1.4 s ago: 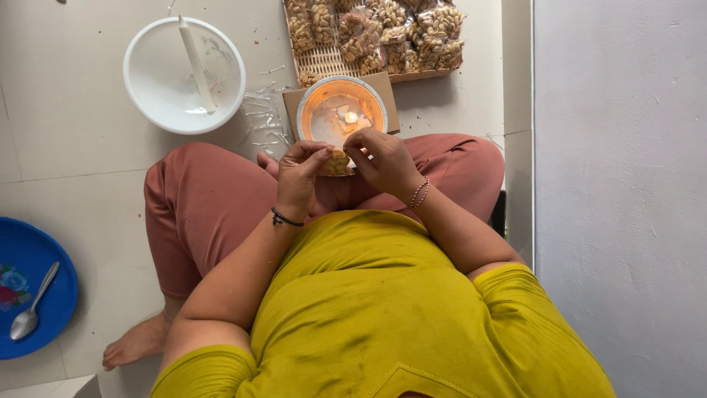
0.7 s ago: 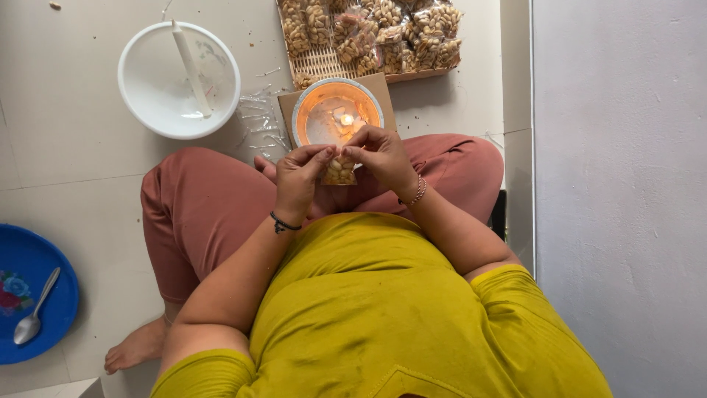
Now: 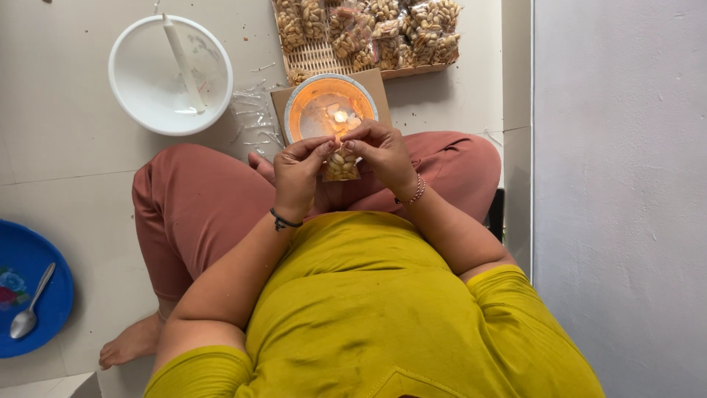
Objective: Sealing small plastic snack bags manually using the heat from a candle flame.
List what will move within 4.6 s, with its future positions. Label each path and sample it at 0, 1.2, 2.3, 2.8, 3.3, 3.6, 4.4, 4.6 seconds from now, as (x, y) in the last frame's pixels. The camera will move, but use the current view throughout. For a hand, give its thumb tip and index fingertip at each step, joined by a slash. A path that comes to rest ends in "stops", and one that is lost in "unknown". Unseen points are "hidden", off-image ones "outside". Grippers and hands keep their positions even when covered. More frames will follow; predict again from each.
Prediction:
small clear bag of peanuts: (341, 165) (343, 181) (347, 168) (350, 169) (349, 160) (346, 150) (355, 133) (356, 131)
left hand: (332, 142)/(332, 137) (326, 162)/(323, 164) (351, 154)/(347, 152) (349, 155)/(345, 150) (336, 146)/(333, 146) (331, 136)/(330, 135) (338, 124)/(337, 126) (339, 123)/(339, 125)
right hand: (347, 142)/(346, 138) (359, 159)/(353, 163) (359, 150)/(358, 153) (361, 149)/(358, 152) (358, 138)/(357, 140) (359, 130)/(358, 130) (365, 110)/(367, 115) (366, 107)/(368, 114)

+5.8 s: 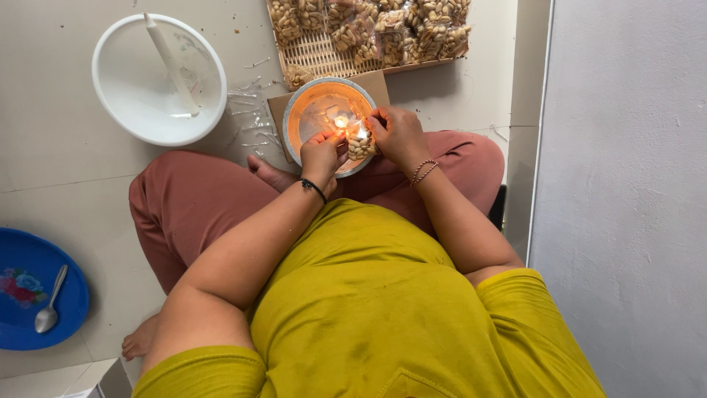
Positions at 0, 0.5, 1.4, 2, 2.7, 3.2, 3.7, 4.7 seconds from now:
small clear bag of peanuts: (359, 144) (357, 144) (357, 144) (352, 147) (354, 145) (362, 143) (350, 152) (376, 176)
left hand: (341, 134)/(339, 136) (337, 135)/(337, 136) (337, 132)/(338, 135) (329, 140)/(328, 141) (332, 137)/(332, 138) (342, 131)/(343, 134) (330, 142)/(329, 143) (367, 161)/(368, 161)
right hand: (371, 119)/(372, 123) (367, 120)/(370, 123) (371, 116)/(372, 121) (360, 124)/(363, 112) (364, 123)/(367, 111) (376, 119)/(379, 110) (359, 132)/(365, 120) (384, 157)/(383, 158)

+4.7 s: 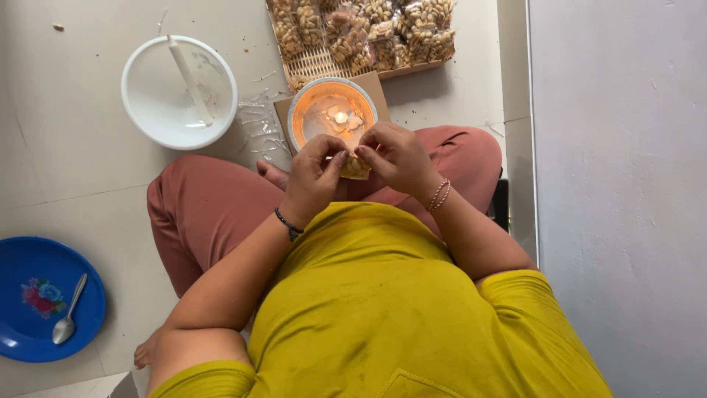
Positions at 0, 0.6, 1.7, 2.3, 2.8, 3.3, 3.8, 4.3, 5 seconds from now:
small clear bag of peanuts: (355, 166) (348, 160) (337, 138) (343, 154) (346, 162) (359, 140) outside (369, 2) (369, 2)
small clear bag of peanuts: hidden hidden hidden hidden outside outside outside outside (320, 143)
left hand: (345, 152)/(346, 152) (344, 146)/(341, 146) (348, 153)/(342, 125) (347, 164)/(339, 153) (342, 170)/(339, 155) (348, 172)/(330, 134) (330, 161)/(323, 142) (326, 152)/(324, 137) (330, 158)/(296, 117)
right hand: (361, 147)/(360, 148) (358, 145)/(355, 147) (344, 159)/(340, 138) (350, 168)/(355, 149) (359, 167)/(358, 139) (373, 136)/(372, 126) (377, 10)/(377, 3) (319, 10)/(322, 13) (340, 127)/(339, 130)

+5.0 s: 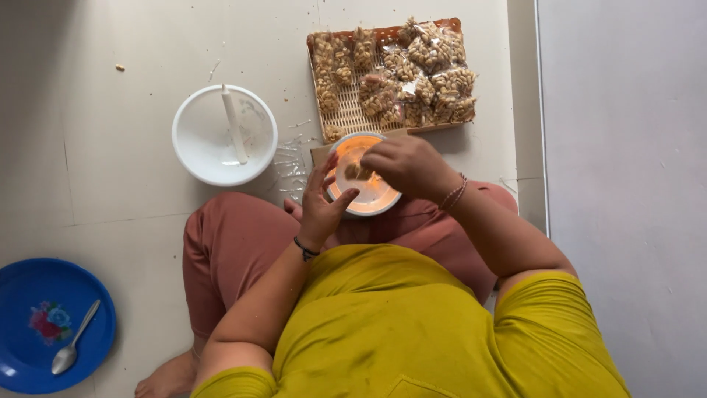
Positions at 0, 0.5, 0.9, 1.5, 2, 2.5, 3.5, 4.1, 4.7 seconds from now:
small clear bag of peanuts: (358, 171) (370, 216) (371, 218) (371, 218) (371, 216) (373, 206) (376, 201) (375, 203) (375, 193)
left hand: (359, 190)/(333, 153) (370, 206)/(370, 199) (368, 204)/(369, 201) (366, 202)/(367, 202) (365, 199)/(370, 202) (363, 183)/(362, 181) (361, 181)/(362, 177) (364, 186)/(358, 188) (364, 179)/(361, 175)
right hand: (371, 162)/(370, 165) (374, 202)/(373, 199) (377, 207)/(384, 190) (377, 207)/(381, 207) (375, 205)/(374, 196) (381, 186)/(380, 183) (389, 183)/(383, 180) (392, 185)/(381, 184) (386, 175)/(382, 178)

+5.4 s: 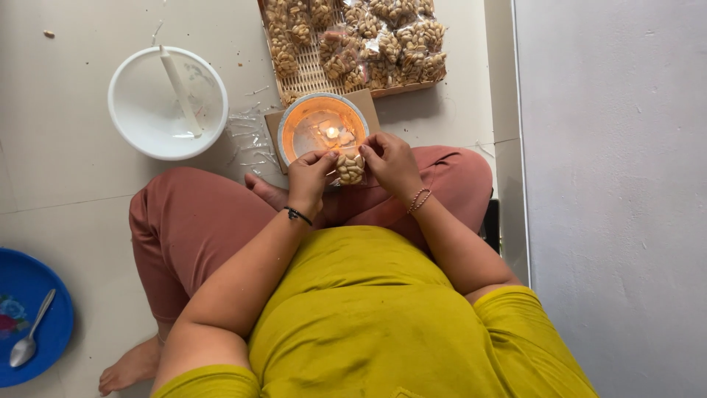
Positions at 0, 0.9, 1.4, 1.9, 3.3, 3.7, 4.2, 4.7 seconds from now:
right hand: (362, 149)/(364, 150) (359, 133)/(364, 132) (361, 133)/(364, 134) (360, 130)/(365, 131) (353, 129)/(356, 130) (353, 132)/(355, 134) (355, 134)/(353, 124) (355, 147)/(352, 126)

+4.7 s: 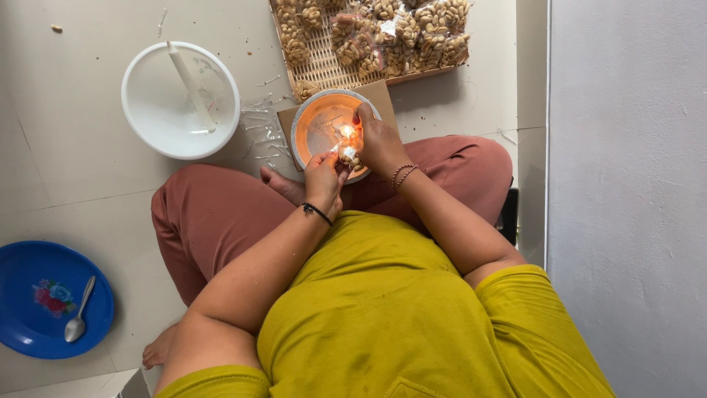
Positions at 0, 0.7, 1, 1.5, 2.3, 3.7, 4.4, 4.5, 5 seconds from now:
small clear bag of peanuts: (348, 156) (349, 155) (357, 156) (359, 156) (368, 190) (352, 170) (356, 169) (358, 171) (357, 184)
left hand: (332, 151)/(334, 154) (333, 150)/(335, 153) (336, 144)/(338, 146) (336, 144)/(339, 146) (368, 180)/(367, 176) (361, 181)/(355, 163) (356, 178)/(353, 165) (358, 182)/(353, 165) (365, 189)/(362, 172)
right hand: (362, 143)/(358, 122) (362, 132)/(360, 120) (369, 128)/(367, 117) (371, 129)/(370, 119) (375, 179)/(374, 179) (366, 179)/(366, 158) (364, 185)/(363, 168) (369, 182)/(386, 136) (366, 191)/(366, 182)

